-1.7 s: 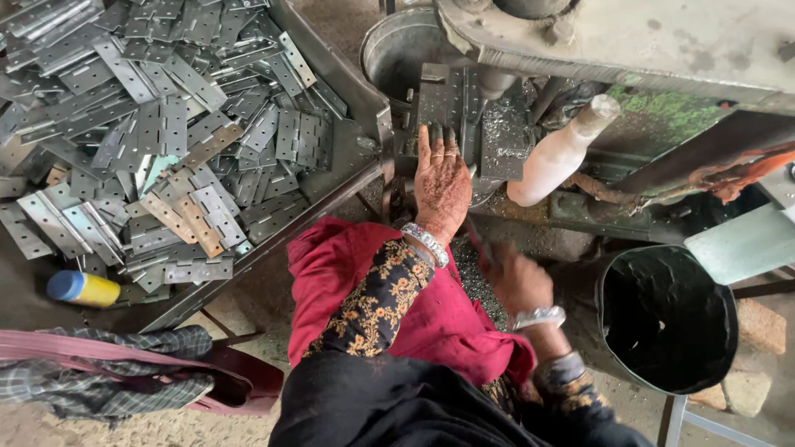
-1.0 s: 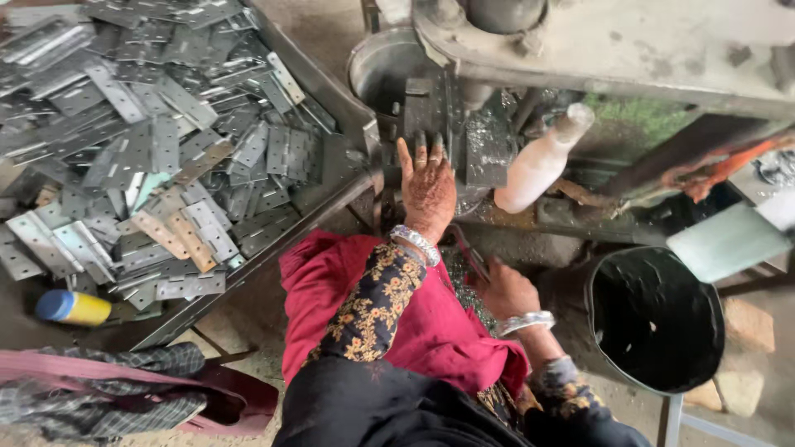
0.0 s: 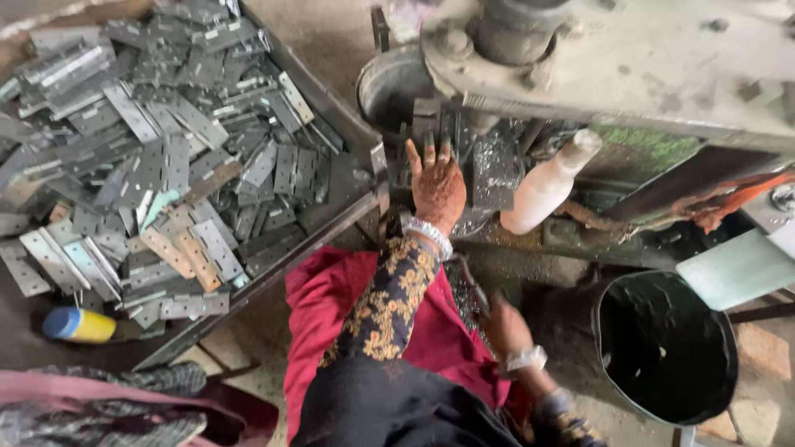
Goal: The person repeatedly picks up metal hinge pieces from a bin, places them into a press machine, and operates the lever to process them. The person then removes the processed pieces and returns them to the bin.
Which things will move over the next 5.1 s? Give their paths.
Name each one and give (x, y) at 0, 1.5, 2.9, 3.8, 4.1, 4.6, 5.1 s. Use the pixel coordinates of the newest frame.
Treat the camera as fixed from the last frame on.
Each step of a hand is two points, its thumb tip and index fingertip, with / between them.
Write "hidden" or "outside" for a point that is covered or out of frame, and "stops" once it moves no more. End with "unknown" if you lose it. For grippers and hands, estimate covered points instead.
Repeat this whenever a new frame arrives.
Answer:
metal press lever handle: (479, 296) (484, 261) (480, 290) (487, 283) (490, 252) stops
steel hinge: (445, 134) (438, 172) (442, 151) (442, 180) (300, 164) hidden hidden
left hand: (455, 168)/(449, 156) (469, 203)/(450, 179) (460, 187)/(450, 170) (449, 187)/(443, 172) (329, 182)/(310, 165) (327, 161)/(316, 135) (336, 169)/(333, 128)
right hand: (477, 300)/(495, 284) (482, 256)/(498, 233) (475, 301)/(495, 286) (484, 297)/(503, 271) (495, 237)/(515, 216) (498, 237)/(510, 218) (497, 237)/(510, 221)

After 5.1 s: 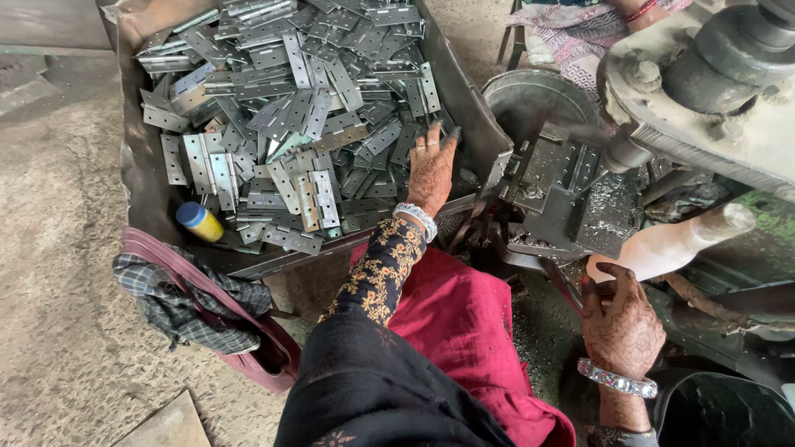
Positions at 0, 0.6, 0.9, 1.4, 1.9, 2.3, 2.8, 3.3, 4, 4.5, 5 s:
metal press lever handle: (569, 292) (570, 295) (569, 294) (560, 286) (567, 293) (565, 296) (562, 294) (539, 326) (537, 327) (539, 325) (543, 319)
steel hinge: hidden (424, 160) (427, 157) (420, 175) (549, 224) (559, 224) (542, 203) (550, 199) (553, 185) (560, 170) (562, 157)
left hand: (441, 164)/(453, 124) (425, 163)/(419, 152) (425, 159)/(421, 157) (427, 177)/(425, 163) (540, 262)/(546, 255) (545, 260)/(545, 233) (555, 241)/(539, 213) (558, 232)/(543, 211) (558, 221)/(551, 197) (558, 209)/(556, 184) (567, 202)/(560, 179)
right hand: (585, 280)/(604, 268) (588, 292)/(606, 275) (584, 288)/(601, 274) (575, 280)/(592, 271) (577, 283)/(593, 274) (578, 292)/(591, 274) (564, 290)/(584, 274) (533, 334)/(553, 332) stops

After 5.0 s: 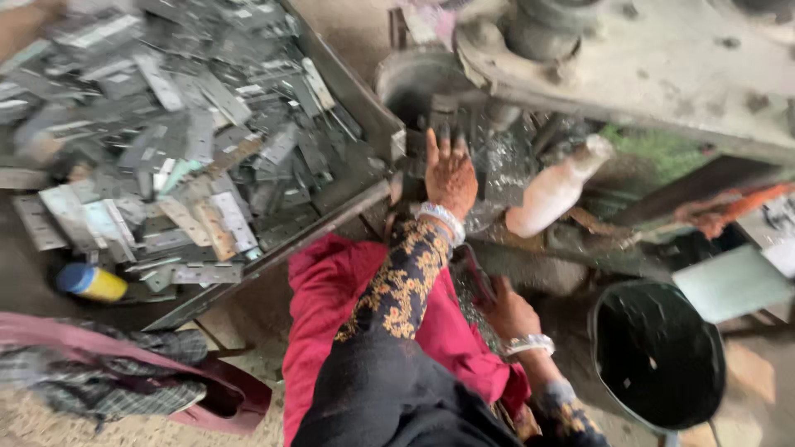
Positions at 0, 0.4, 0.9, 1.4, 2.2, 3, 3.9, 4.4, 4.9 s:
metal press lever handle: (482, 279) (488, 261) (487, 260) (479, 289) (481, 283) (490, 263) (487, 240) (491, 247) (491, 261)
steel hinge: (460, 127) (470, 196) (454, 191) (459, 158) (460, 141) (412, 183) hidden hidden hidden
steel hinge: hidden hidden hidden hidden hidden hidden (361, 172) (463, 194) (461, 152)
left hand: (474, 167)/(463, 148) (470, 200)/(468, 185) (472, 204)/(454, 183) (477, 185)/(457, 165) (470, 174)/(460, 163) (418, 188)/(413, 177) (358, 169)/(355, 165) (471, 213)/(472, 187) (473, 186)/(462, 171)
right hand: (475, 297)/(495, 283) (497, 255)/(515, 226) (491, 258)/(507, 234) (476, 300)/(494, 283) (484, 292)/(496, 276) (499, 261)/(519, 238) (498, 224)/(515, 210) (495, 231)/(513, 210) (488, 262)/(510, 238)

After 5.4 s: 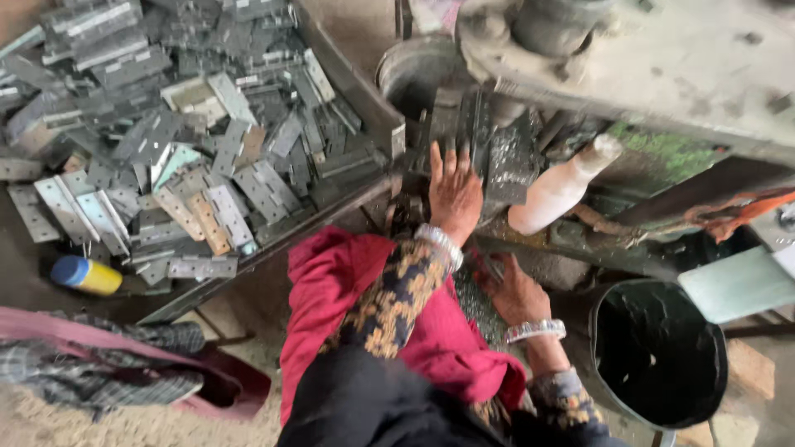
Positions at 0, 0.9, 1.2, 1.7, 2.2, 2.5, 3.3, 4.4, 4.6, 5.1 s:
metal press lever handle: (488, 267) (479, 277) (488, 263) (488, 257) (498, 260) (492, 260) (479, 278) (487, 269) (478, 282) (519, 233)
steel hinge: (465, 149) (464, 134) (467, 130) (458, 179) (468, 161) (460, 176) (462, 159) (464, 136) (468, 126) (352, 163)
left hand: (477, 181)/(466, 165) (472, 175)/(465, 155) (473, 167)/(466, 155) (472, 196)/(461, 169) (492, 176)/(478, 169) (461, 207)/(457, 201) (470, 191)/(460, 175) (471, 163)/(464, 152) (474, 159)/(466, 141) (353, 170)/(346, 149)
right hand: (481, 285)/(500, 272) (478, 290)/(495, 269) (481, 286)/(495, 270) (500, 257)/(522, 223) (509, 242)/(525, 219) (502, 248)/(517, 223) (473, 288)/(491, 276) (477, 287)/(498, 270) (472, 296)/(488, 285) (540, 213)/(522, 211)

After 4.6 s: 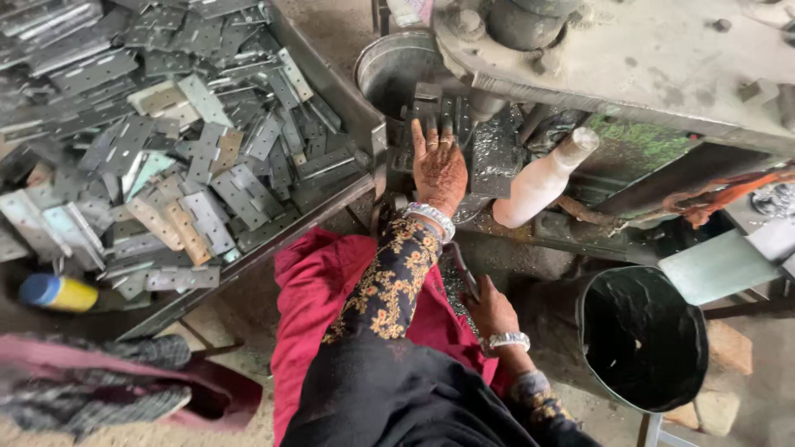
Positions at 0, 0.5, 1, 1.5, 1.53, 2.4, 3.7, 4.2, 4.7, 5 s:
metal press lever handle: (466, 277) (504, 227) (508, 225) (483, 240) (484, 242) (482, 256) (472, 259) (467, 274) (470, 262) (467, 274)
steel hinge: (450, 122) (333, 163) hidden hidden hidden hidden hidden hidden hidden hidden
steel hinge: hidden hidden (334, 151) (334, 148) (334, 146) (331, 154) (447, 177) (441, 160) (443, 145) (443, 138)
pale pink plastic bottle: (540, 181) (540, 181) (548, 159) stops
left hand: (456, 154)/(448, 137) (335, 170)/(327, 149) (339, 162)/(335, 154) (355, 163)/(331, 133) (355, 163)/(330, 133) (349, 164)/(323, 131) (464, 202)/(444, 190) (452, 188)/(443, 179) (453, 177)/(448, 162) (455, 168)/(450, 150)
right hand: (460, 291)/(476, 279) (524, 206)/(506, 204) (572, 192)/(561, 177) (503, 249)/(499, 229) (502, 255)/(499, 235) (489, 276)/(489, 249) (480, 274)/(481, 250) (466, 291)/(481, 281) (473, 286)/(490, 269) (462, 289)/(481, 275)

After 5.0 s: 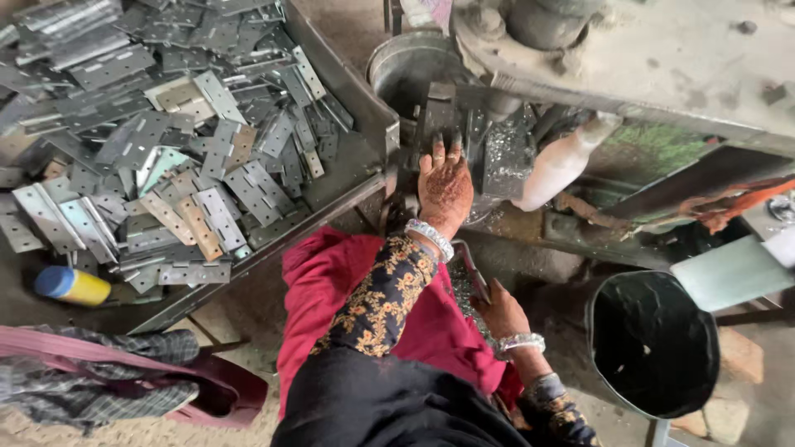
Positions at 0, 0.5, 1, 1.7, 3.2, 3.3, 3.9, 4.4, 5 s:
metal press lever handle: (476, 276) (478, 267) (490, 249) (476, 268) (477, 274) (480, 262) (484, 253) (481, 250) (485, 257)
steel hinge: (455, 139) (458, 128) (480, 149) (463, 147) (447, 133) (435, 177) hidden hidden hidden
steel hinge: hidden hidden hidden hidden hidden hidden (270, 125) (381, 181) (455, 155)
left hand: (466, 168)/(462, 151) (471, 159)/(463, 143) (486, 179)/(488, 165) (472, 180)/(460, 165) (462, 166)/(451, 145) (445, 185)/(436, 178) (285, 126)/(283, 129) (366, 171)/(366, 163) (472, 186)/(456, 174)
right hand: (471, 291)/(490, 277) (477, 288)/(499, 266) (494, 239)/(520, 216) (483, 284)/(499, 268) (477, 293)/(490, 275) (497, 276)/(501, 259) (500, 249)/(517, 225) (494, 248)/(508, 224) (486, 262)/(503, 244)

